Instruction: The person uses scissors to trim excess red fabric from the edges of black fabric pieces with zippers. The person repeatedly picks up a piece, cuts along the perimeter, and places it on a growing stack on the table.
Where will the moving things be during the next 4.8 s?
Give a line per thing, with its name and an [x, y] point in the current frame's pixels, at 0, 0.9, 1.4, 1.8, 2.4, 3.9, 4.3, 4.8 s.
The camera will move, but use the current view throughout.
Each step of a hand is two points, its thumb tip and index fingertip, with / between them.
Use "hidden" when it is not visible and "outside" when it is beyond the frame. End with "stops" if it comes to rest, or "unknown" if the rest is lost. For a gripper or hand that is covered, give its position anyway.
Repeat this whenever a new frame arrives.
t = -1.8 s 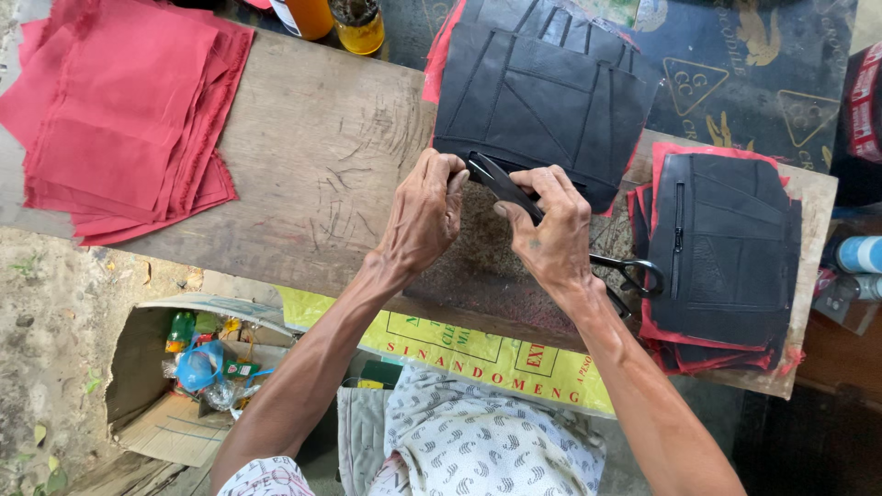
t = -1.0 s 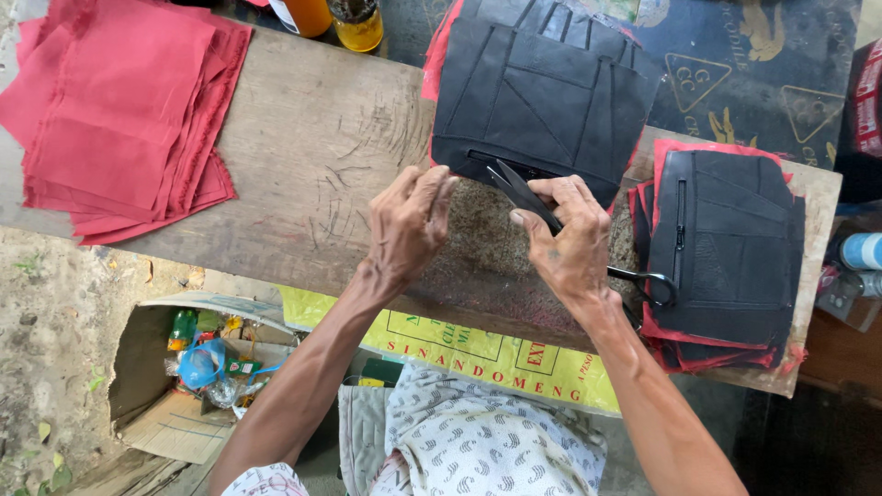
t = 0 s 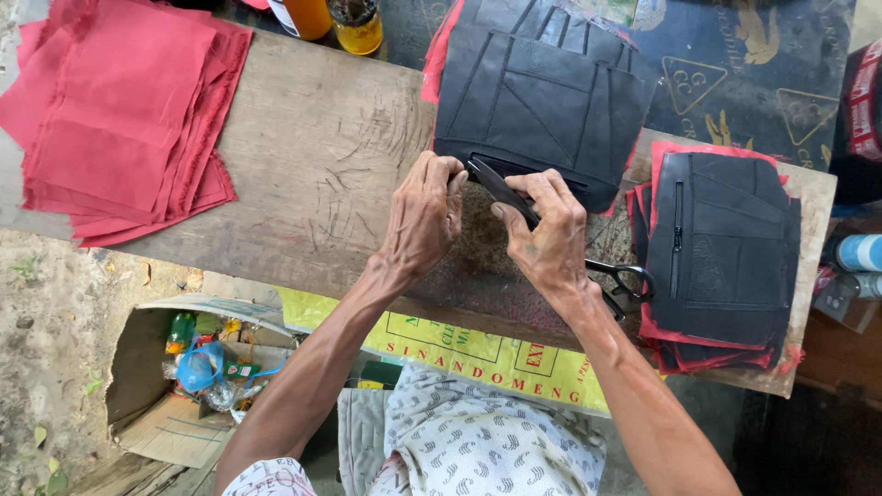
large black scissors: [557, 234] [635, 282] [704, 359] [677, 417] [642, 365] [553, 240] stops
black zippered panel with red lining: [539, 118] [534, 122] [777, 197] [720, 247] stops
black zippered panel with red lining: [551, 25] [551, 25] [551, 25] [554, 86] [532, 98] [516, 123] stops
left hand: [462, 175]/[455, 170] [431, 154]/[400, 117] [463, 132]/[448, 99] [486, 107]/[442, 78] [468, 129]/[439, 101] [448, 184]/[447, 183] [451, 185]/[451, 186] [428, 180]/[428, 171]
right hand: [496, 208]/[508, 181] [623, 209]/[630, 196] [735, 311]/[753, 274] [680, 359]/[688, 319] [629, 315]/[618, 280] [492, 215]/[499, 186] [490, 210]/[499, 183] [502, 201]/[507, 180]

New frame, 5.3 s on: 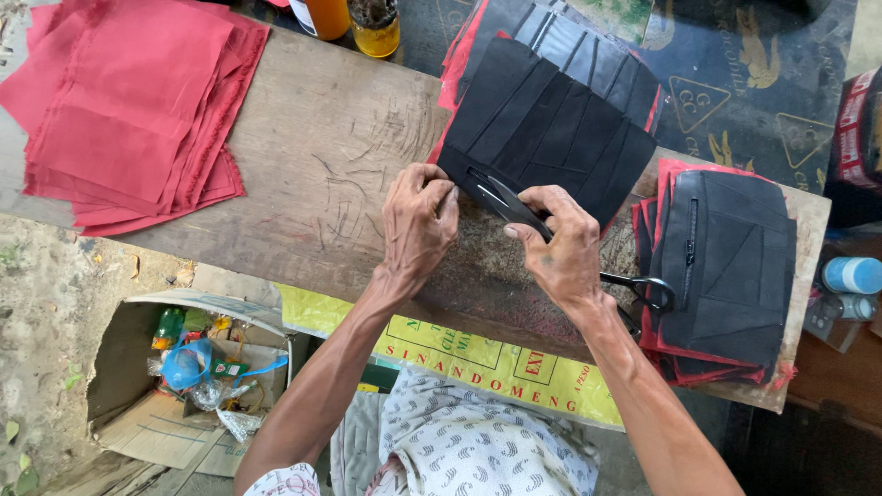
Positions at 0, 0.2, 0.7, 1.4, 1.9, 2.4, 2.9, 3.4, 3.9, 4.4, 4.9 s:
large black scissors: [571, 254] [569, 252] [565, 252] [612, 254] [652, 277] [740, 371] [737, 438] [676, 370] [622, 300] [597, 270] [554, 244]
black zippered panel with red lining: [543, 138] [544, 139] [543, 142] [549, 146] [551, 167] [779, 230] [725, 267] stops
black zippered panel with red lining: [582, 55] [582, 55] [582, 55] [582, 55] [582, 55] [569, 94] [563, 99] [532, 133] [522, 138] stops
left hand: [453, 194]/[450, 185] [455, 196]/[455, 191] [456, 190]/[456, 195] [385, 170]/[374, 188] [432, 127]/[431, 121] [501, 98]/[469, 52] [501, 100]/[451, 53] [468, 153]/[422, 94] [444, 207]/[465, 187] [455, 194]/[447, 185] [450, 192]/[447, 190]
right hand: [506, 226]/[519, 199] [501, 226]/[512, 198] [499, 228]/[506, 200] [582, 202]/[594, 188] [637, 212]/[636, 200] [809, 328]/[811, 316] [734, 381]/[741, 362] [666, 316]/[665, 297] [591, 277]/[589, 258] [530, 241]/[547, 218] [491, 220]/[502, 196]

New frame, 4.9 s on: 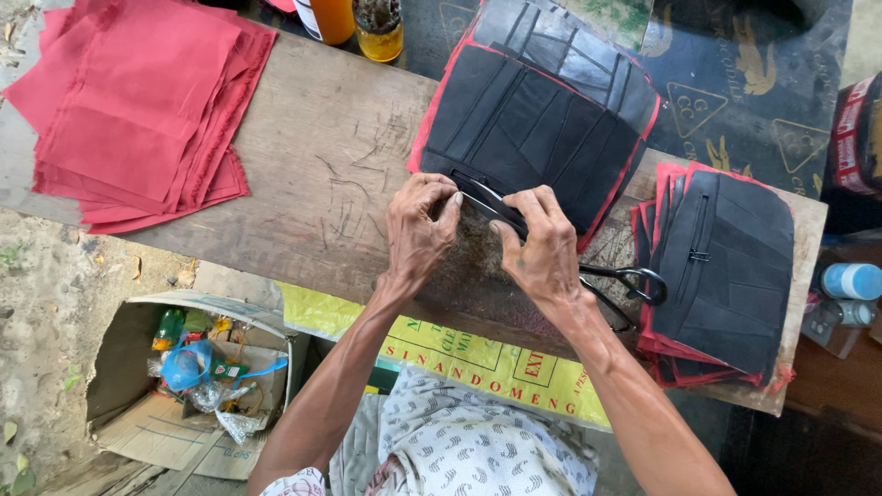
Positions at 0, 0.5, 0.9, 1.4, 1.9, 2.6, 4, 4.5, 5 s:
large black scissors: [560, 248] [557, 249] [558, 248] [566, 258] [553, 246] [546, 245] [636, 284] [639, 222] [651, 246]
black zippered panel with red lining: [529, 141] [531, 139] [530, 141] [531, 136] [531, 140] [534, 142] [526, 159] [523, 175] [526, 178]
left hand: [457, 196]/[454, 194] [459, 197]/[455, 200] [460, 195]/[452, 202] [442, 188]/[437, 184] [443, 188]/[438, 185] [444, 188]/[438, 187] [433, 190]/[410, 150] [448, 197]/[433, 166] [470, 178]/[452, 170]
right hand: [497, 224]/[508, 200] [496, 220]/[506, 198] [496, 220]/[502, 202] [506, 223]/[516, 207] [487, 221]/[501, 199] [485, 216]/[491, 194] [622, 220]/[633, 213] [607, 163]/[613, 156] [605, 215]/[601, 206]

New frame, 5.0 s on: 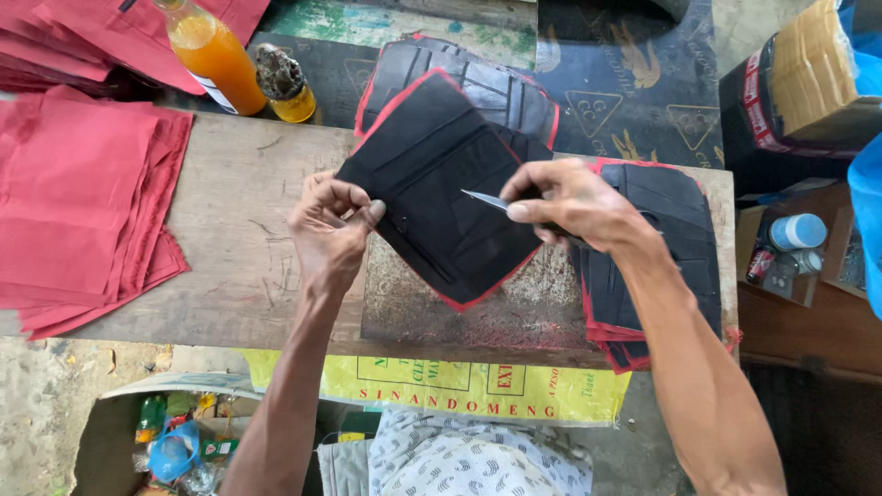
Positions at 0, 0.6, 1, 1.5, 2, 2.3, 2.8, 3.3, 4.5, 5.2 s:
large black scissors: [562, 229] [744, 350] [707, 317] [552, 286] [502, 279] [499, 283] [508, 284] [490, 282] [507, 286] [501, 283]
black zippered panel with red lining: [438, 190] [638, 240] stops
black zippered panel with red lining: [524, 147] [465, 175] [445, 197] [444, 199] [442, 193] stops
left hand: [384, 201]/[366, 197] [407, 172]/[368, 142] [381, 189]/[362, 174] [405, 258]/[379, 242] [385, 258]/[382, 253] [385, 261]/[375, 261] [393, 263]/[375, 249] [388, 259]/[385, 254] [389, 253]/[382, 239] [382, 260]/[378, 242]
right hand: [514, 209]/[512, 201] [722, 290]/[718, 286] [682, 271]/[681, 254] [497, 274]/[504, 246] [439, 272]/[438, 247] [440, 275]/[439, 251] [449, 272]/[450, 249] [434, 274]/[432, 249] [447, 276]/[455, 255] [443, 271]/[452, 247]

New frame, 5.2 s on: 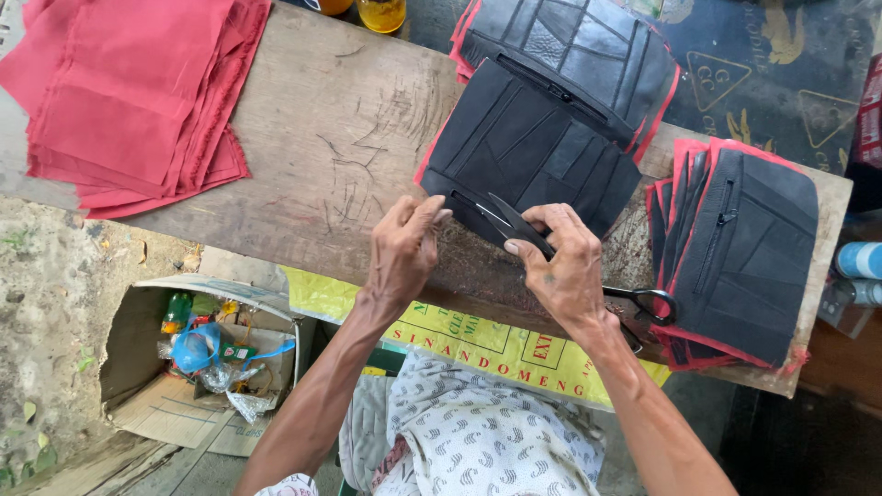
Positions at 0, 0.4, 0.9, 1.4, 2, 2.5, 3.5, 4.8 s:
large black scissors: [573, 270] [571, 268] [552, 257] [554, 259] [648, 254] [779, 345] [746, 416] [568, 279]
black zippered panel with red lining: [531, 154] [529, 154] [532, 156] [533, 156] [516, 178] [787, 199] [760, 257] [760, 257]
black zippered panel with red lining: [571, 55] [571, 55] [571, 55] [571, 55] [571, 55] [571, 55] [568, 97] [534, 171]
left hand: [444, 216]/[442, 196] [443, 197]/[438, 195] [441, 197]/[438, 196] [428, 188]/[427, 193] [417, 198]/[390, 149] [419, 138]/[423, 134] [463, 102]/[450, 109] [466, 234]/[462, 230]
right hand: [510, 243]/[527, 219] [506, 244]/[520, 218] [486, 234]/[494, 208] [492, 223]/[497, 210] [615, 202]/[624, 187] [841, 312]/[844, 301] [738, 382]/[743, 367] [509, 252]/[515, 229]

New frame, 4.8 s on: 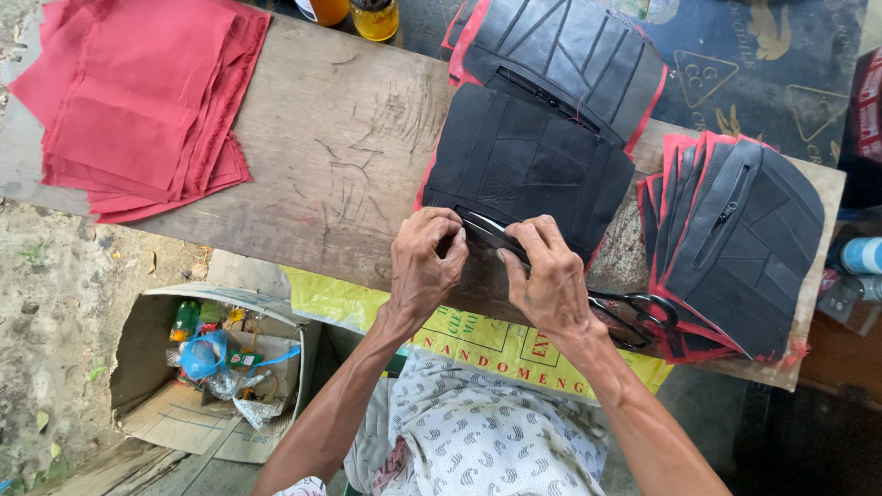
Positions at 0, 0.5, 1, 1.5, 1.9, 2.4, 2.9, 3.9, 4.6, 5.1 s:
large black scissors: [562, 278] [561, 279] [580, 281] [563, 274] [556, 273] [605, 265] [636, 284] [733, 416] [715, 396] [621, 315]
black zippered panel with red lining: [526, 172] [527, 173] [527, 173] [529, 178] [527, 179] [527, 181] [511, 197] [758, 246] stops
black zippered panel with red lining: [565, 62] [565, 62] [565, 62] [565, 62] [565, 62] [565, 62] [565, 62] [579, 65] [583, 139] [523, 193]
left hand: [461, 235]/[457, 232] [461, 236]/[455, 235] [453, 232]/[443, 215] [447, 227]/[442, 226] [448, 229]/[443, 227] [367, 191]/[350, 176] [409, 208]/[405, 186] [527, 83]/[482, 55] [489, 140]/[462, 97] [460, 237]/[442, 216]
right hand: [504, 253]/[509, 230] [502, 253]/[504, 237] [512, 255]/[524, 234] [501, 257]/[508, 233] [492, 254]/[497, 231] [571, 226]/[579, 213] [609, 220]/[615, 205] [749, 365]/[745, 346] [710, 353]/[703, 333] [559, 291]/[573, 265]

